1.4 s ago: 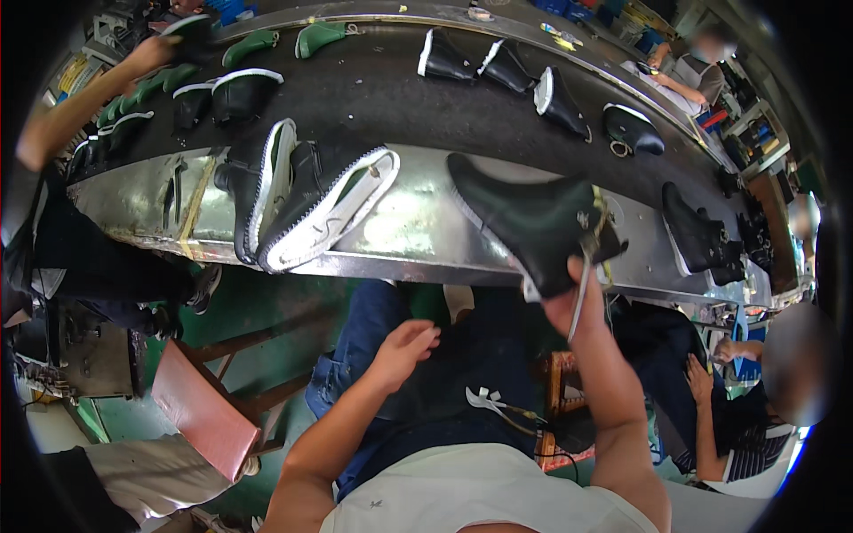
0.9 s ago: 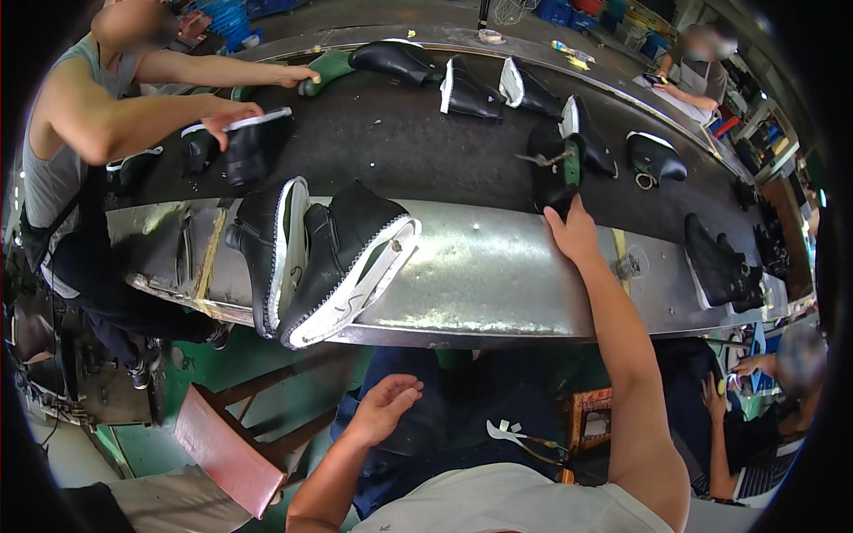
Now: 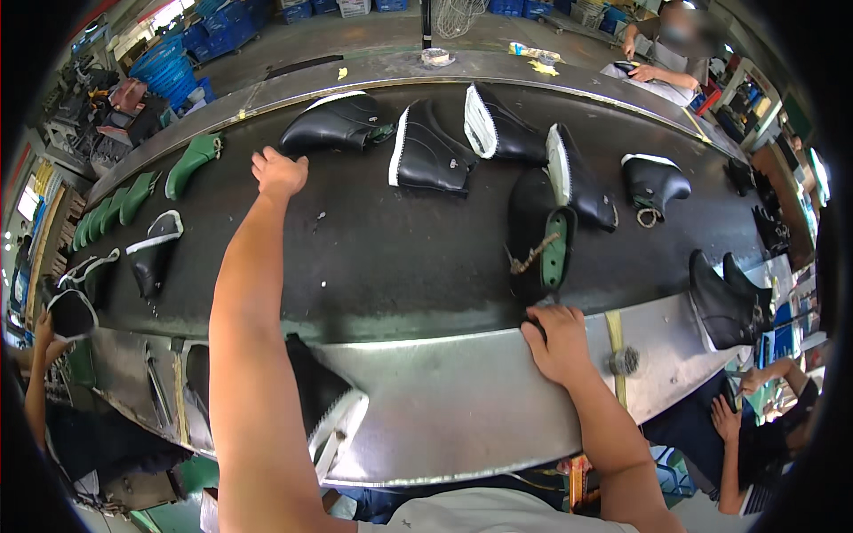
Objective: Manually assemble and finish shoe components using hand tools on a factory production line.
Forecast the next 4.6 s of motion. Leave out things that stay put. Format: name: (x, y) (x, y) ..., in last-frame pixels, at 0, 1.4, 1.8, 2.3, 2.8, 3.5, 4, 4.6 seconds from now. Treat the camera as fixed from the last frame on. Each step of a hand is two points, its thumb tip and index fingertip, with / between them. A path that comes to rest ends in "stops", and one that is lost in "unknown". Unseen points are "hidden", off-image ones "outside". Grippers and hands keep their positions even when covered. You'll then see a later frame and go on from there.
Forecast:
black boot with white insole: (333, 124) outside (486, 513) outside outside outside stops
metal lasting pliers: (520, 521) (520, 521) (528, 519) (539, 522) outside (449, 531) (450, 519) (445, 521)
left hand: (304, 162)/(267, 149) outside/(382, 509) outside/(450, 500) (495, 519)/(492, 481) outside/(398, 530) (408, 522)/(393, 492) (417, 532)/(378, 498) (387, 520)/(374, 500)
right hand: (525, 330)/(531, 311) (513, 512)/(518, 499) outside/(541, 516) outside outside outside outside/(460, 525) outside/(460, 530)

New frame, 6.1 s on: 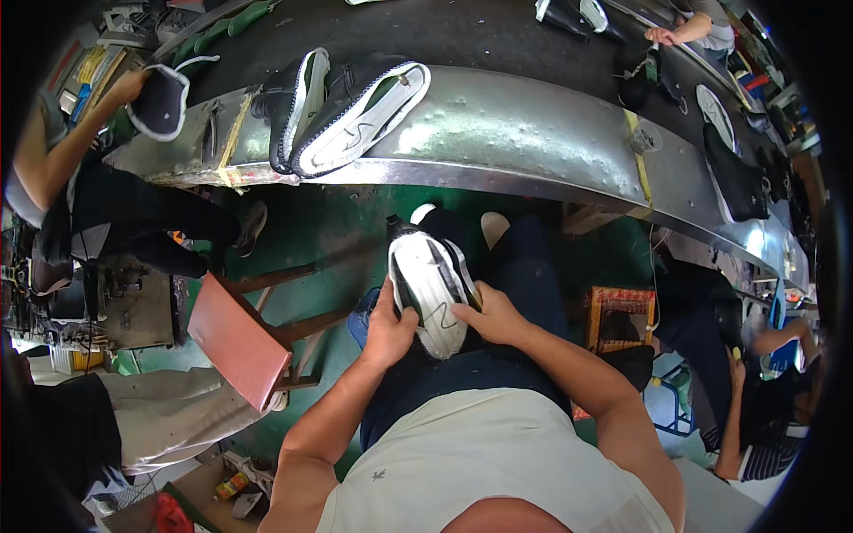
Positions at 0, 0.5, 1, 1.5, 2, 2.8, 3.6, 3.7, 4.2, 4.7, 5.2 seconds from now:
black boot with white insole: (432, 286) (495, 299) (504, 296) (500, 296) (509, 280) (509, 287) (511, 288) (514, 287) (514, 265) (530, 290) (521, 282)
metal lasting pliers: (469, 289) (526, 311) (534, 323) (515, 303) (517, 314) (535, 290) (528, 294) (527, 296) (581, 288) (578, 299) (544, 300)
left hand: (411, 308)/(392, 278) (468, 318)/(483, 285) (485, 328)/(466, 281) (479, 304)/(470, 284) (479, 274)/(475, 267) (497, 302)/(505, 269) (490, 320)/(475, 275) (494, 332)/(477, 274) (521, 276)/(523, 214) (520, 289)/(509, 266) (508, 288)/(500, 285)
right hand: (454, 309)/(471, 293) (512, 328)/(512, 317) (553, 347)/(546, 318) (546, 325)/(551, 324) (529, 335)/(531, 324) (544, 313)/(549, 309) (534, 308)/(537, 314) (536, 315)/(541, 324) (579, 305)/(565, 312) (568, 332)/(569, 320) (557, 329)/(555, 313)

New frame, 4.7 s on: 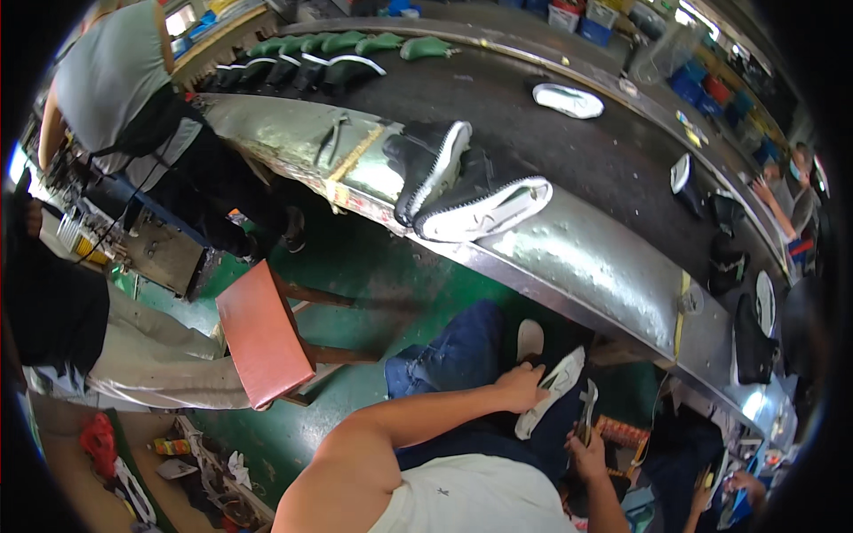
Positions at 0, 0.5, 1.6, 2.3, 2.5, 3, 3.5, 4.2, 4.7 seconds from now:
black boot with white insole: (550, 393) (551, 383) (546, 377) (567, 382) (549, 384) (558, 383) (548, 381) (551, 382) (543, 384)
metal lasting pliers: (588, 412) (562, 405) (550, 406) (567, 407) (567, 404) (583, 365) (563, 380) (563, 405) (570, 409)
left hand: (543, 390)/(539, 367) (536, 386)/(530, 382) (533, 379)/(531, 349) (544, 380)/(564, 356) (532, 381)/(550, 359) (544, 386)/(563, 364) (540, 393)/(530, 351) (528, 410)/(525, 360) (552, 377)/(541, 352)
right hand: (570, 437)/(574, 427) (566, 432)/(568, 418) (545, 426)/(547, 428) (560, 408)/(546, 414) (568, 407)/(552, 416) (580, 380)/(578, 395) (565, 397)/(563, 407) (563, 415)/(562, 420) (571, 419)/(560, 429)

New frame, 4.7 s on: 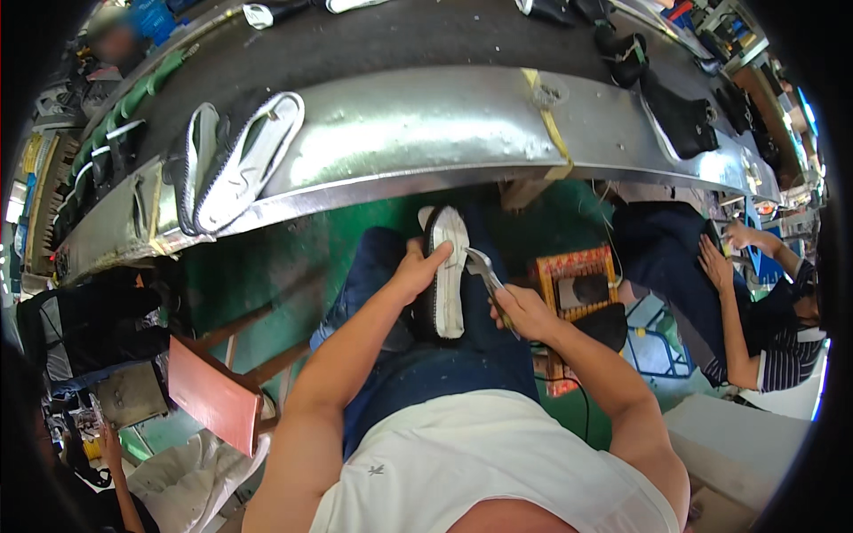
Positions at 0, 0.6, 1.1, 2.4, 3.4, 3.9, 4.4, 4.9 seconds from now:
black boot with white insole: (444, 273) (345, 28) (250, 64) (284, 41) stops
black boot with white insole: (353, 4) (353, 4) (353, 4) (435, 0) (394, 278) (403, 290) stops
metal lasting pliers: (490, 282) (505, 180) (484, 150) (576, 133) (460, 281) (443, 292) (429, 276) (421, 270)
left hand: (452, 260)/(432, 241) outside (319, 32)/(297, 14) (367, 2)/(393, 14) (375, 248)/(366, 202) (398, 265)/(386, 221) (377, 265)/(371, 222) (372, 271)/(376, 225)
right hand: (497, 292)/(496, 307) (515, 201)/(529, 171) (503, 161)/(516, 132) (552, 154)/(550, 145) (456, 332)/(460, 301) (449, 328)/(439, 316) (432, 298)/(437, 297) (428, 292)/(429, 282)

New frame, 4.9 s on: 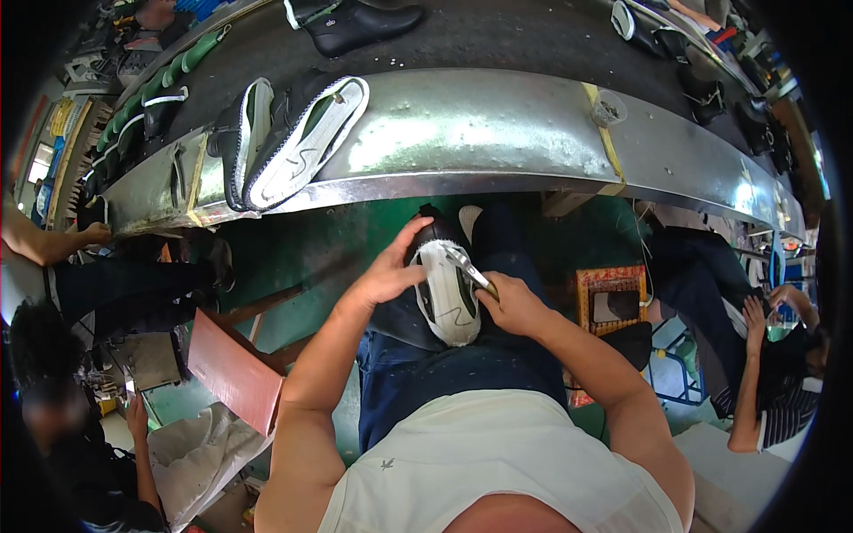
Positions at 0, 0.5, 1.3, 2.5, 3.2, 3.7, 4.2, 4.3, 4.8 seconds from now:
black boot with white insole: (446, 286) (452, 285) (473, 279) (490, 271) (489, 268) (490, 269) (492, 276) (494, 274) (483, 270)
metal lasting pliers: (473, 273) (480, 271) (521, 298) (508, 287) (511, 284) (523, 270) (509, 256) (510, 252) (525, 274)
left hand: (424, 268)/(432, 223) (444, 242)/(440, 218) (448, 298)/(454, 263) (478, 315)/(453, 268) (459, 258)/(457, 252) (482, 279)/(484, 245) (481, 294)/(464, 264) (477, 291)/(454, 268) (456, 319)/(456, 259)
right hand: (478, 295)/(479, 285) (498, 306)/(501, 296) (530, 328)/(529, 320) (533, 307)/(533, 287) (524, 305)/(524, 288) (534, 291)/(541, 289) (519, 272)/(528, 278) (521, 275)/(528, 283) (532, 294)/(530, 303)

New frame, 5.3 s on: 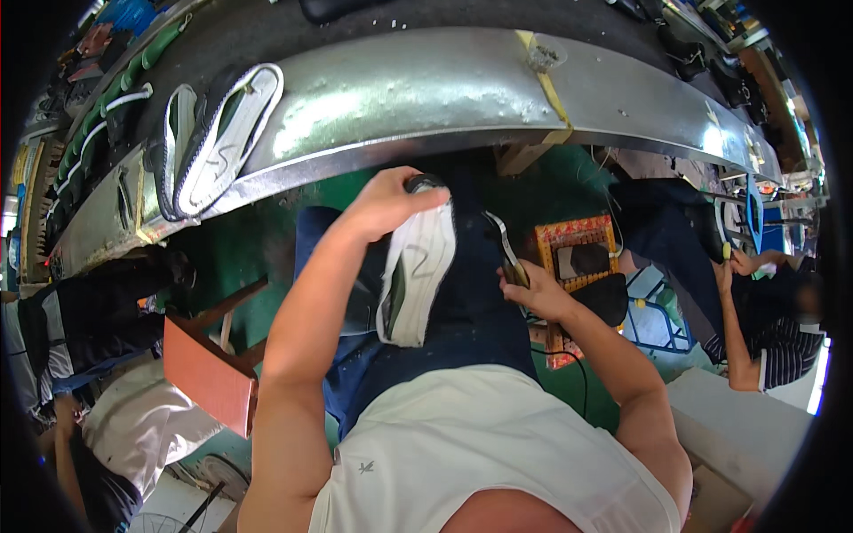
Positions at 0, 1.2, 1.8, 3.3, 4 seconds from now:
black boot with white insole: (414, 264) (450, 264) (452, 256) stops
metal lasting pliers: (509, 252) (478, 270) (486, 275) (480, 232) (476, 278)
left hand: (444, 195)/(429, 191) (427, 263)/(419, 244) (452, 281)/(426, 222) (449, 261)/(427, 218) (443, 292)/(418, 241)
right hand: (504, 284)/(502, 280) (507, 273)/(509, 267) (509, 293)/(496, 269) (486, 251)/(491, 264) (487, 296)/(495, 299)

